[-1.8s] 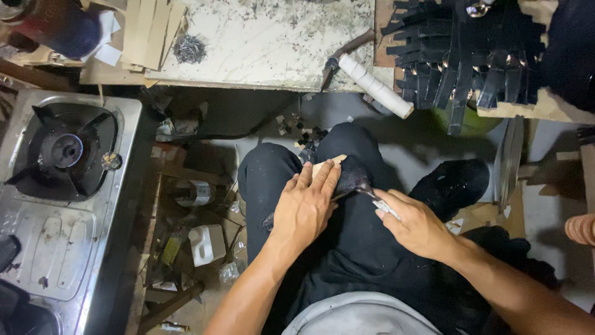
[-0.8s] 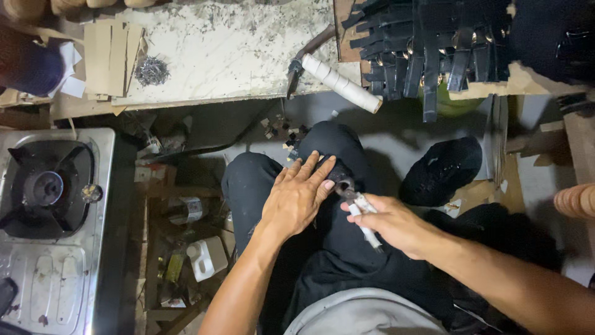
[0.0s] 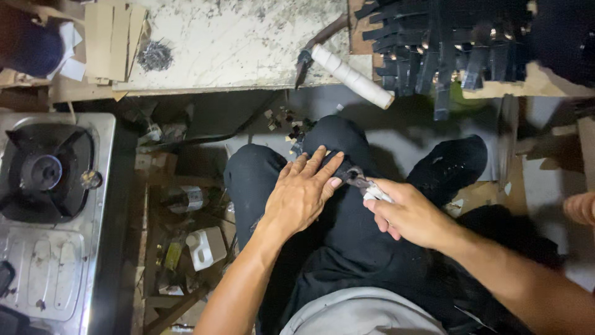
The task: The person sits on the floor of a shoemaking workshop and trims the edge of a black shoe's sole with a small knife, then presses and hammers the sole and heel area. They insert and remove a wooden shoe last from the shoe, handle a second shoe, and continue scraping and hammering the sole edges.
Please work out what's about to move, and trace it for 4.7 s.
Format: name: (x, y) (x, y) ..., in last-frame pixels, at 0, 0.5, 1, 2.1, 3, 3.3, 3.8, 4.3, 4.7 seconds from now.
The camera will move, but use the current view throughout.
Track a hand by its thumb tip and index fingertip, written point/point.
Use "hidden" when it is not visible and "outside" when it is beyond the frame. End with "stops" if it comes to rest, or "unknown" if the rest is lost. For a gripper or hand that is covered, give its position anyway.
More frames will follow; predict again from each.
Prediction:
black lace shoe on a wooden last: (325, 175) (323, 174) (324, 172) (339, 291) (306, 235) (317, 238) (321, 244) (323, 247) (324, 250)
pincers with white-wrapped handles: (376, 193) (372, 195) (370, 194) (419, 309) (387, 237) (366, 249) stops
left hand: (338, 183)/(338, 155) (337, 183)/(337, 153) (337, 185)/(337, 154) (327, 314)/(314, 277) (292, 219)/(284, 162) (290, 214)/(303, 172) (306, 217)/(312, 188) (309, 222)/(314, 192) (313, 218)/(315, 198)
right hand: (366, 202)/(365, 201) (365, 202)/(360, 196) (357, 193)/(355, 182) (410, 285)/(405, 273) (385, 246)/(373, 223) (343, 227)/(339, 196) (323, 220)/(318, 192) (326, 223)/(322, 195) (326, 229)/(320, 198)

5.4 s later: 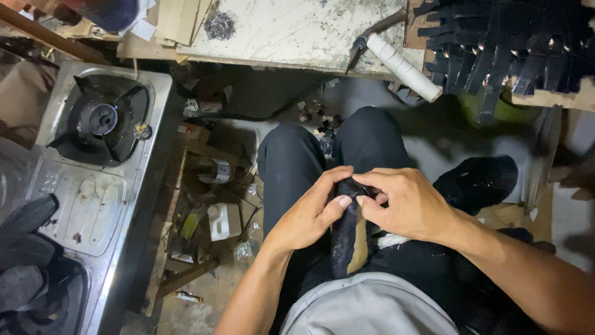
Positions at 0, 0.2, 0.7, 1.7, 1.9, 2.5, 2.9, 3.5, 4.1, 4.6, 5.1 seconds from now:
black lace shoe on a wooden last: (350, 231) (351, 229) (354, 228) (343, 221) (327, 166) (322, 153) (325, 155) (329, 156) (327, 163) (302, 155) (289, 175)
hammer with white-wrapped handle: (397, 61) (397, 61) (397, 61) (397, 61) (388, 57) (398, 148) (393, 228) (342, 176) (385, 113) (385, 47) (393, 52)
left hand: (347, 201)/(350, 174) (348, 204)/(349, 175) (352, 203)/(351, 171) (350, 206)/(350, 160) (307, 161)/(274, 127) (312, 174)/(284, 144) (316, 176)/(290, 147) (324, 175)/(294, 145) (321, 184)/(305, 146) (289, 164)/(311, 150) (271, 170)/(317, 168)
right hand: (362, 201)/(356, 175) (362, 205)/(357, 177) (366, 202)/(362, 173) (360, 185)/(356, 165) (375, 99)/(381, 71) (376, 157)/(373, 158) (353, 210)/(341, 175) (346, 197)/(342, 169) (378, 132)/(390, 98) (383, 62)/(381, 30) (377, 226)/(370, 205)

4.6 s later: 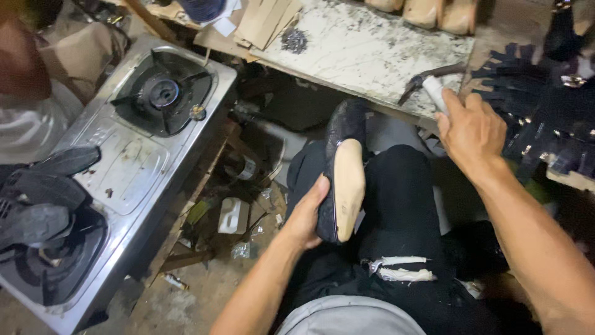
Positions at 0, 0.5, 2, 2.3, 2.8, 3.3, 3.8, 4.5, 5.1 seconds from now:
black lace shoe on a wooden last: (344, 172) (328, 187) (407, 238) (422, 237) stops
black strap with gold buckle: hidden hidden (569, 146) outside (394, 208) (113, 95) (380, 239) (402, 257) (400, 260)
left hand: (322, 178)/(344, 170) (303, 179)/(347, 188) (398, 271)/(377, 223) (396, 266)/(388, 219) (386, 186)/(397, 191) (107, 59)/(114, 61) (356, 226)/(369, 227) (362, 233)/(363, 239) (368, 240)/(367, 244)
right hand: (432, 109)/(438, 81) (387, 259)/(385, 237) (554, 131)/(576, 124) outside (433, 241)/(425, 221) (426, 234)/(437, 220) (407, 265)/(413, 235) (423, 273)/(415, 279) (413, 267)/(409, 269)

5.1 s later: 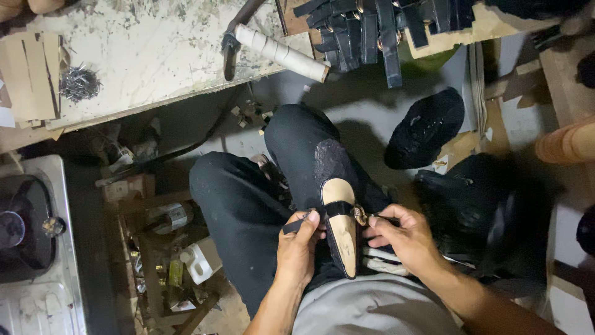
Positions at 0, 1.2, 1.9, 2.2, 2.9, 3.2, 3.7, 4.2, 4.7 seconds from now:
black lace shoe on a wooden last: (338, 207) (303, 233) (289, 257) (287, 262) (310, 221) (322, 216) (341, 256) (251, 226) (243, 232)
black strap with gold buckle: (351, 212) (309, 245) (294, 292) (295, 300) (335, 244) (336, 235) (352, 278) (278, 230) (267, 230)
left hand: (314, 214)/(318, 217) (288, 239)/(304, 228) (279, 242)/(300, 243) (288, 243)/(306, 246) (291, 230)/(298, 235) (309, 226)/(308, 230) (328, 280)/(333, 224) (286, 236)/(249, 200) (280, 239)/(251, 197)
right hand: (364, 212)/(364, 214) (333, 244)/(336, 243) (332, 289)/(331, 277) (333, 284)/(329, 259) (361, 229)/(355, 210) (339, 265)/(343, 203) (377, 296)/(347, 222) (335, 233)/(329, 213) (287, 237)/(277, 233)

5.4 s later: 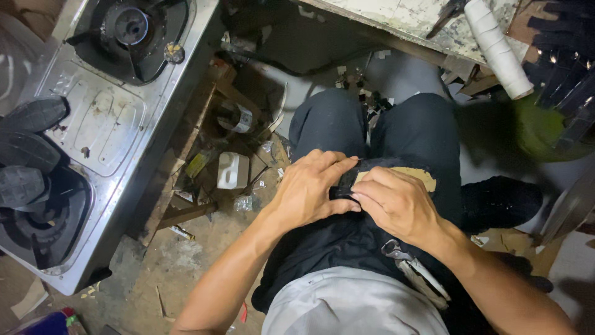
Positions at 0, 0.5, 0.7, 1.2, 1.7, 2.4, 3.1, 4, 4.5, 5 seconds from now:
black lace shoe on a wooden last: (377, 179) (368, 177) (366, 177) (364, 176) (362, 180) (363, 179) (363, 179) (362, 179) (365, 181) (369, 183)
black strap with gold buckle: (344, 190) (348, 184) (348, 186) (348, 181) (348, 185) (347, 183) stops
left hand: (354, 207)/(353, 160) (357, 200)/(355, 157) (358, 201)/(355, 157) (349, 199)/(356, 156) (356, 198)/(357, 158) (359, 198)/(356, 157) (357, 193)/(355, 162) (355, 193)/(356, 162) (352, 184)/(359, 160) (332, 186)/(358, 163)
right hand: (357, 197)/(358, 190) (366, 195)/(358, 179) (371, 188)/(359, 173) (362, 196)/(353, 184) (366, 194)/(359, 181) (358, 187)/(358, 182) (360, 180)/(356, 176) (359, 175)/(360, 172) (365, 175)/(363, 172) (361, 186)/(360, 181)

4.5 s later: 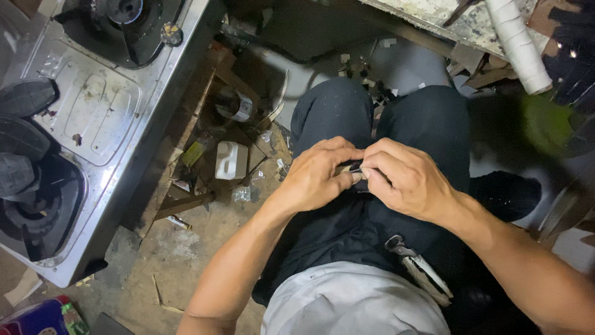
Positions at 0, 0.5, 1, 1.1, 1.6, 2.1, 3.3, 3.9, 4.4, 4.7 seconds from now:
black lace shoe on a wooden last: (368, 175) (373, 177) (374, 175) (375, 174) (380, 172) (381, 173) (384, 139) (377, 148) (384, 147) (384, 147)
hammer with white-wrapped handle: (513, 34) (513, 34) (513, 34) (513, 34) (504, 23) (460, 240) (405, 190) (431, 189) (427, 184) (438, 173)
black strap with gold buckle: (354, 171) (353, 173) (352, 169) (354, 169) (350, 170) (350, 171) (360, 133) (360, 146) stops
left hand: (356, 178)/(365, 154) (336, 181)/(363, 157) (347, 167)/(361, 152) (345, 166)/(359, 150) (341, 170)/(355, 153) (340, 168)/(355, 153) (346, 162)/(337, 119) (323, 147)/(321, 111) outside outside
right hand: (371, 170)/(370, 167) (367, 181)/(366, 176) (369, 191)/(360, 177) (386, 171)/(381, 158) (492, 46)/(509, 20) (426, 240)/(432, 216) (388, 209)/(393, 183) (407, 197)/(420, 177) (395, 176)/(415, 155) (414, 168)/(439, 144)

